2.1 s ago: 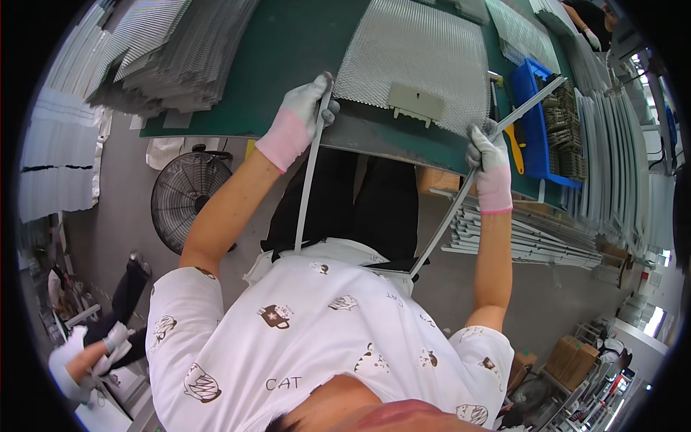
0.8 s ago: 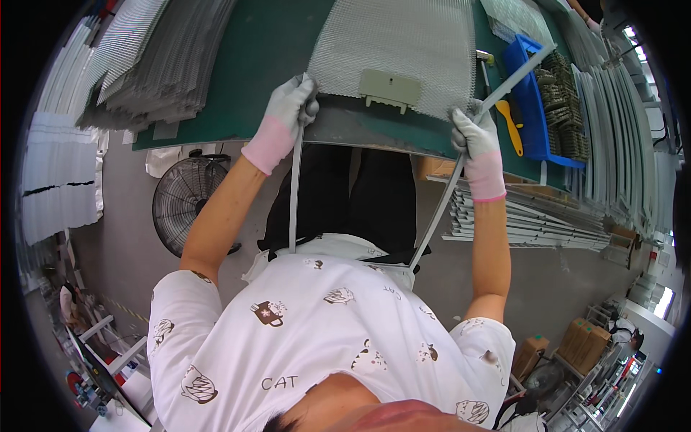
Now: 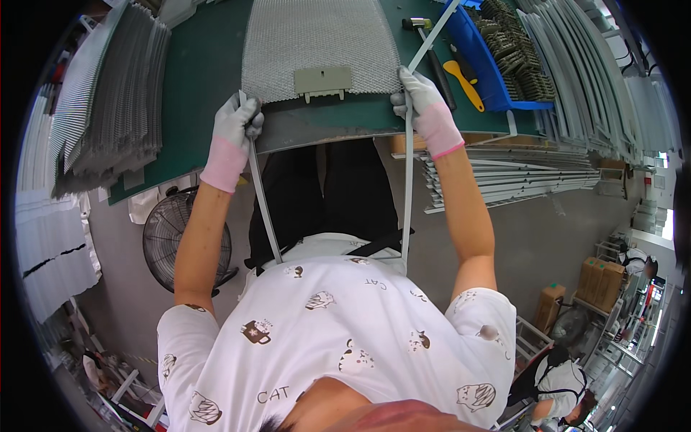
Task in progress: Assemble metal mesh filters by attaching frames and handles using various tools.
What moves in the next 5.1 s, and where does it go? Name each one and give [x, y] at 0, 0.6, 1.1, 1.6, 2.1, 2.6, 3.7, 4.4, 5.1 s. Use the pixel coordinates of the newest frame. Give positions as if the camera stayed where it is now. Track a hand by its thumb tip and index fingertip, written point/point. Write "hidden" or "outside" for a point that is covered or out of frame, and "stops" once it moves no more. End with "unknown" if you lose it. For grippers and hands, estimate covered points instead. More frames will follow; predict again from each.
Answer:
bent aluminum frame strip: [408, 194] [407, 189] [407, 193] [403, 191] [445, 41] [427, 40] [411, 67] [410, 45] [407, 71]
metal mesh panel with handle: [321, 43] [320, 44] [312, 56] [308, 60] hidden outside [299, 17] [282, 21] [291, 49]
left hand: [253, 99]/[253, 101] [252, 81]/[263, 82] [250, 93]/[261, 97] [240, 110]/[247, 104] unknown
right hand: [401, 69]/[392, 74] [393, 77]/[385, 71] [387, 88]/[379, 75] [379, 81]/[372, 72] unknown

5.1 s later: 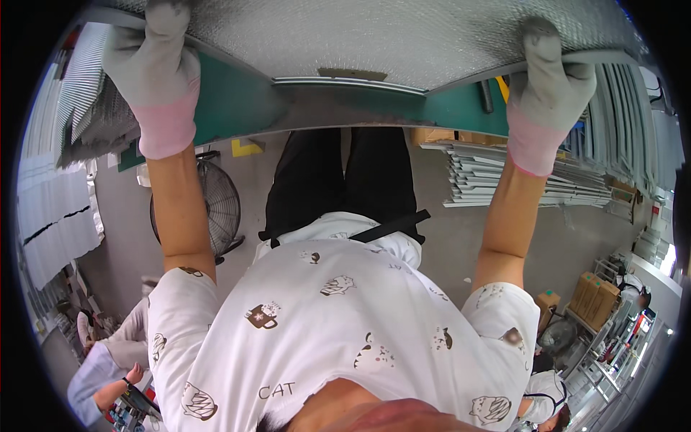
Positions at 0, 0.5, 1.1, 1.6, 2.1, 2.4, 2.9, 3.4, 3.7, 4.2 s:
bent aluminum frame strip: [473, 77] [475, 76] [464, 83] [444, 70] [476, 119] [464, 175] [488, 166] [468, 66] [463, 58] [463, 59]
metal mesh panel with handle: [356, 27] [357, 24] [355, 23] [355, 25] [348, 175] [351, 194] [357, 190] [369, 26] [364, 27] [366, 31]
left hand: [163, 24]/outside [192, 51]/[185, 45] [239, 57]/[233, 53] [246, 39]/[254, 30] [288, 90]/[304, 83] [291, 99]/[320, 88] [288, 96]/[309, 86] [286, 84]/[288, 71] [288, 87]/[290, 75] [293, 85]/[291, 74]
right hand: [522, 47]/[520, 19] [499, 44]/[502, 35] [479, 51]/[490, 39] [441, 34]/[449, 24] [408, 106]/[400, 92] [409, 115]/[388, 96] [407, 102]/[400, 92] [476, 48]/[478, 23] outside outside

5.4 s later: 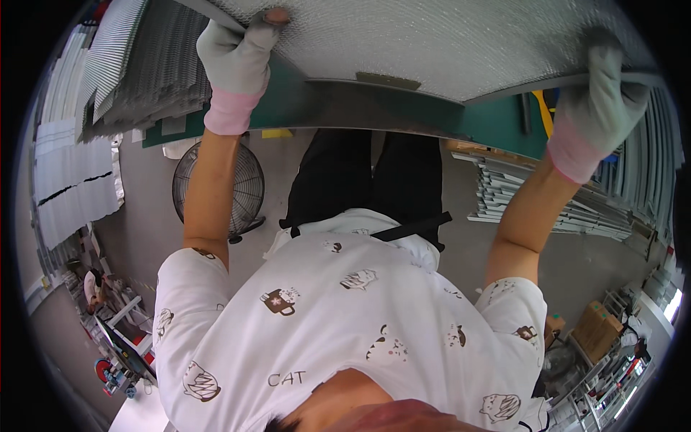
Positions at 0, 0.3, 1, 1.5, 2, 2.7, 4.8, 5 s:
bent aluminum frame strip: [513, 90] [524, 96] [490, 146] [578, 93] [595, 55] [577, 70] [581, 43] outside
metal mesh panel with handle: [416, 35] [416, 37] [374, 183] outside outside outside hidden outside
left hand: [251, 24]/[254, 17] [212, 5]/outside [224, 295]/[239, 283] outside unknown
right hand: [587, 59]/[586, 35] [590, 70]/[589, 43] [485, 268]/[502, 268] [594, 14]/[598, 10] unknown

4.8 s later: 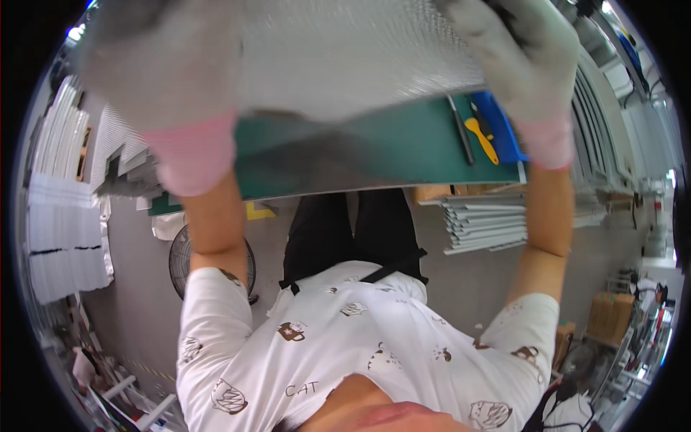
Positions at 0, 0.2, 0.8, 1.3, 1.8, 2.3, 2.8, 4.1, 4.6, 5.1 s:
bent aluminum frame strip: [416, 99] [334, 74] [315, 67] [313, 69] [318, 67] [325, 62] [336, 71] [314, 77] [301, 186] [357, 79]
metal mesh panel with handle: [335, 54] [328, 73] [305, 66] [303, 68] [318, 71] [325, 65] [335, 76] [306, 74] [301, 182] [348, 73]
black-handled mallet: [460, 127] [460, 127] [485, 61] [485, 46] [545, 54] [484, 46] [437, 46] [471, 108] [478, 128] [478, 128]
right hand: outside [395, 95]/[396, 84] [488, 99]/[487, 97] [517, 89]/[516, 83] [531, 68]/[527, 53] [527, 60]/[531, 73] [394, 80]/[409, 67] [476, 124]/[474, 119] [591, 94]/[592, 94] [565, 58]/[565, 56]

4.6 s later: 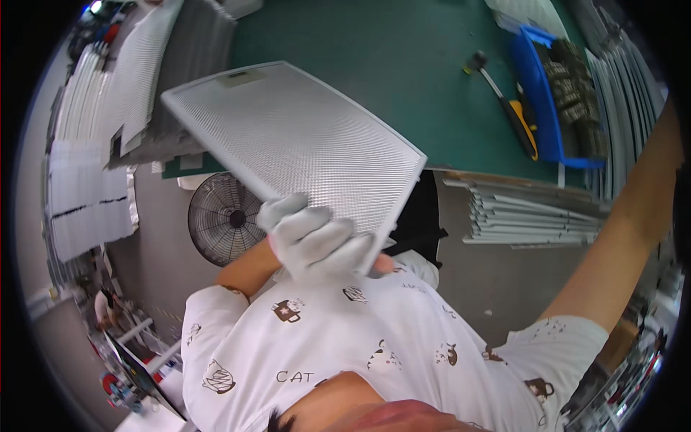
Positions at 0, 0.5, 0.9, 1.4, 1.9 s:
bent aluminum frame strip: [302, 151] [364, 23] [357, 28] [347, 37] [338, 29]
metal mesh panel with handle: [302, 146] [353, 16] [342, 20] [332, 31] [324, 22]
electric screwdriver with screw feeder: hidden [467, 1] [498, 3] outside outside
left hand: [428, 208]/[386, 180] [468, 61]/[467, 42] [482, 71]/[473, 57] [455, 82]/[477, 69] [460, 108]/[464, 62]
right hand: [604, 64]/[605, 63] [580, 24]/[580, 22] [607, 23]/[601, 18] unknown

